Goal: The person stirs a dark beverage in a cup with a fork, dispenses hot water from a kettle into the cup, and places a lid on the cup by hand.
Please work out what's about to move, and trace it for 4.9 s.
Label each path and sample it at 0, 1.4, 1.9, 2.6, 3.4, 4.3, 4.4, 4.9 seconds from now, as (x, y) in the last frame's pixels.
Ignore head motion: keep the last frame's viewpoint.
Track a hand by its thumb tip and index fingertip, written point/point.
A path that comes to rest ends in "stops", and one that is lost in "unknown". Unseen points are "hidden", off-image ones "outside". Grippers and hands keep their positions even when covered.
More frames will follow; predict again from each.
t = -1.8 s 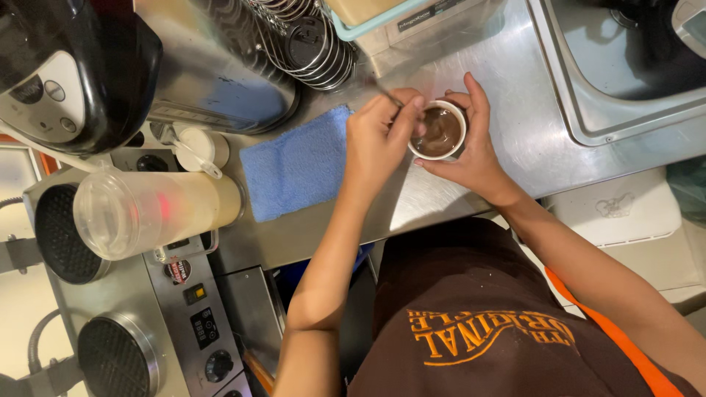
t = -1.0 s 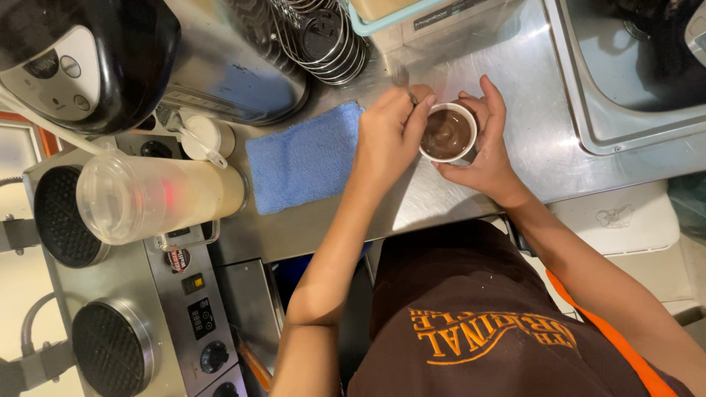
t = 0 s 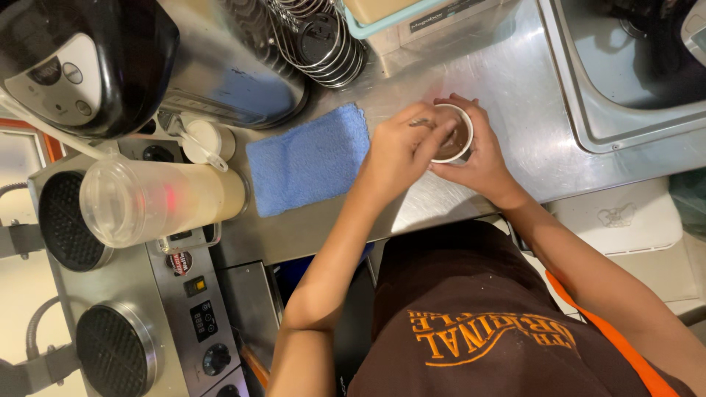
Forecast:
long metal stirrer with fork end: (436, 129) (433, 124) (428, 120) (425, 119) (433, 124) stops
left hand: (448, 129)/(446, 125) (448, 126)/(436, 131) (439, 119)/(424, 128) (442, 117)/(416, 135) (448, 121)/(443, 127) (445, 116)/(437, 123) (450, 129)/(437, 134) (447, 125)/(425, 139)

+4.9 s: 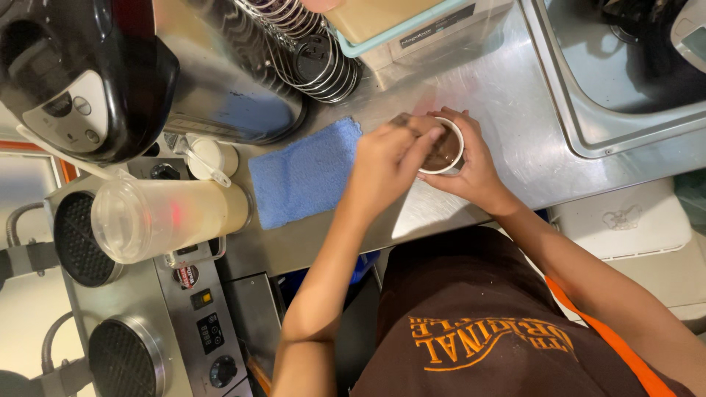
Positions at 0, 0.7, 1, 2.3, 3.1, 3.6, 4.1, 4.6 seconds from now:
long metal stirrer with fork end: (420, 135) (426, 147) (424, 139) (419, 143) (425, 148) (422, 146) (416, 142) (413, 139)
left hand: (437, 135)/(417, 149) (433, 142)/(429, 144) (435, 140)/(427, 151) (433, 139)/(434, 136) (437, 148)/(430, 152) (435, 147)/(429, 150) (428, 143)/(428, 139) (425, 137)/(425, 135)

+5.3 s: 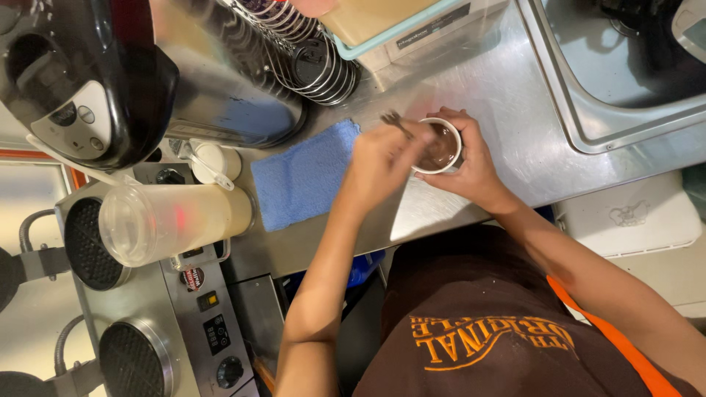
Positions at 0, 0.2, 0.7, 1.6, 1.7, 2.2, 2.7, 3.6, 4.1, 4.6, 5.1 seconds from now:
long metal stirrer with fork end: (413, 138) (420, 146) (418, 148) (408, 134) (416, 142) (419, 148) (420, 150) (406, 143) (409, 147) (409, 149) (422, 154)
left hand: (426, 138)/(426, 136) (434, 150)/(423, 158) (434, 154)/(430, 155) (419, 133)/(420, 133) (430, 147)/(416, 154) (436, 156)/(420, 164) (436, 155)/(421, 162) (420, 140)/(416, 146) (425, 143)/(423, 149) (423, 146)/(415, 154) (435, 154)/(439, 145)

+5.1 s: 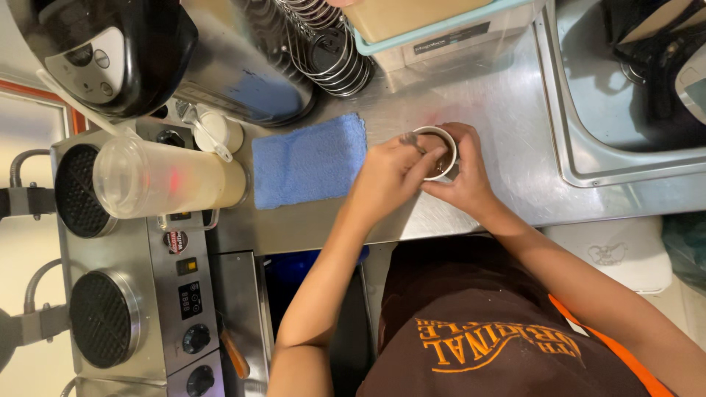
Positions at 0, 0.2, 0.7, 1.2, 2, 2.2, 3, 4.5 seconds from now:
paper cup with white rim: (430, 153) (428, 151) (435, 150) (439, 152) (442, 152) (442, 152) (448, 161) (463, 142)
long metal stirrer with fork end: (424, 153) (383, 153) (404, 145) (415, 134) (424, 143) (425, 144) (348, 175) outside
left hand: (436, 155)/(441, 147) (405, 150)/(403, 141) (411, 144)/(415, 142) (427, 132)/(421, 139) (436, 146)/(428, 152) (438, 144)/(434, 151) (346, 168)/(356, 162) outside
right hand: (416, 180)/(439, 130) (415, 182)/(440, 127) (419, 180)/(447, 129) (423, 180)/(450, 131) (425, 178)/(457, 126) (425, 180)/(458, 127) (431, 194)/(470, 139) outside

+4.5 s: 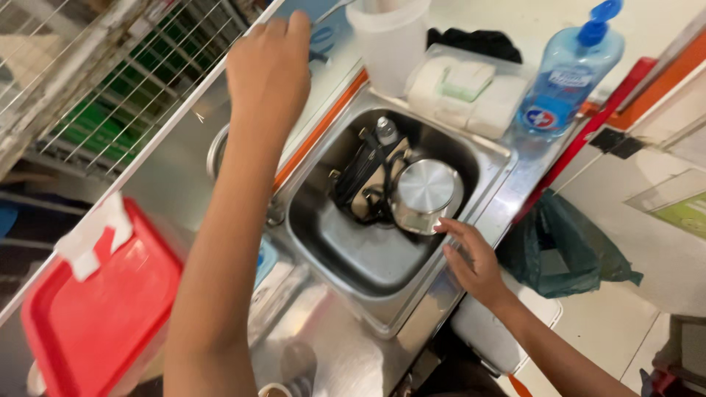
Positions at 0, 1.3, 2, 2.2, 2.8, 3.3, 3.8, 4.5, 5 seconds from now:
paper cup with white rim: (277, 391) (277, 391) (265, 366) outside outside outside outside outside outside
left hand: (293, 43)/(298, 35) (345, 111)/(354, 97) outside outside outside outside outside outside outside
right hand: (446, 248)/(443, 221) (416, 203)/(409, 175) (306, 362)/(280, 323) (290, 383)/(257, 345) outside outside outside outside outside

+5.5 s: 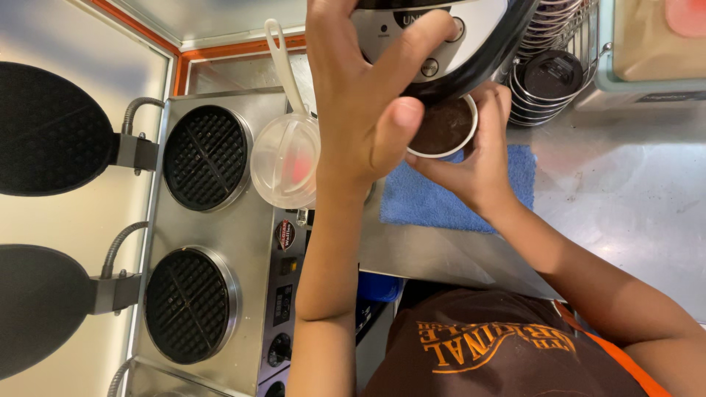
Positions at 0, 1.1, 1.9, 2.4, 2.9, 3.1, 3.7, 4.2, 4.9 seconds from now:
paper cup with white rim: (439, 124) (437, 120) (439, 120) (443, 121) (488, 145) (543, 162) (613, 203) (604, 207) (602, 206)
left hand: (414, 104)/(439, 26) (307, 184)/(341, 74) (360, 176)/(367, 133) (365, 183)/(376, 140) (415, 203)/(425, 169) (457, 193)/(474, 163) (544, 198)/(564, 185) (545, 203)/(561, 192) (552, 84)/(564, 45)
right hand: (406, 153)/(456, 92) (410, 156)/(456, 98) (411, 154)/(459, 94) (415, 154)/(463, 96) (458, 178)/(509, 118) (506, 195)/(564, 129) (578, 230)/(630, 174) (575, 234)/(616, 180) (582, 244)/(661, 174)

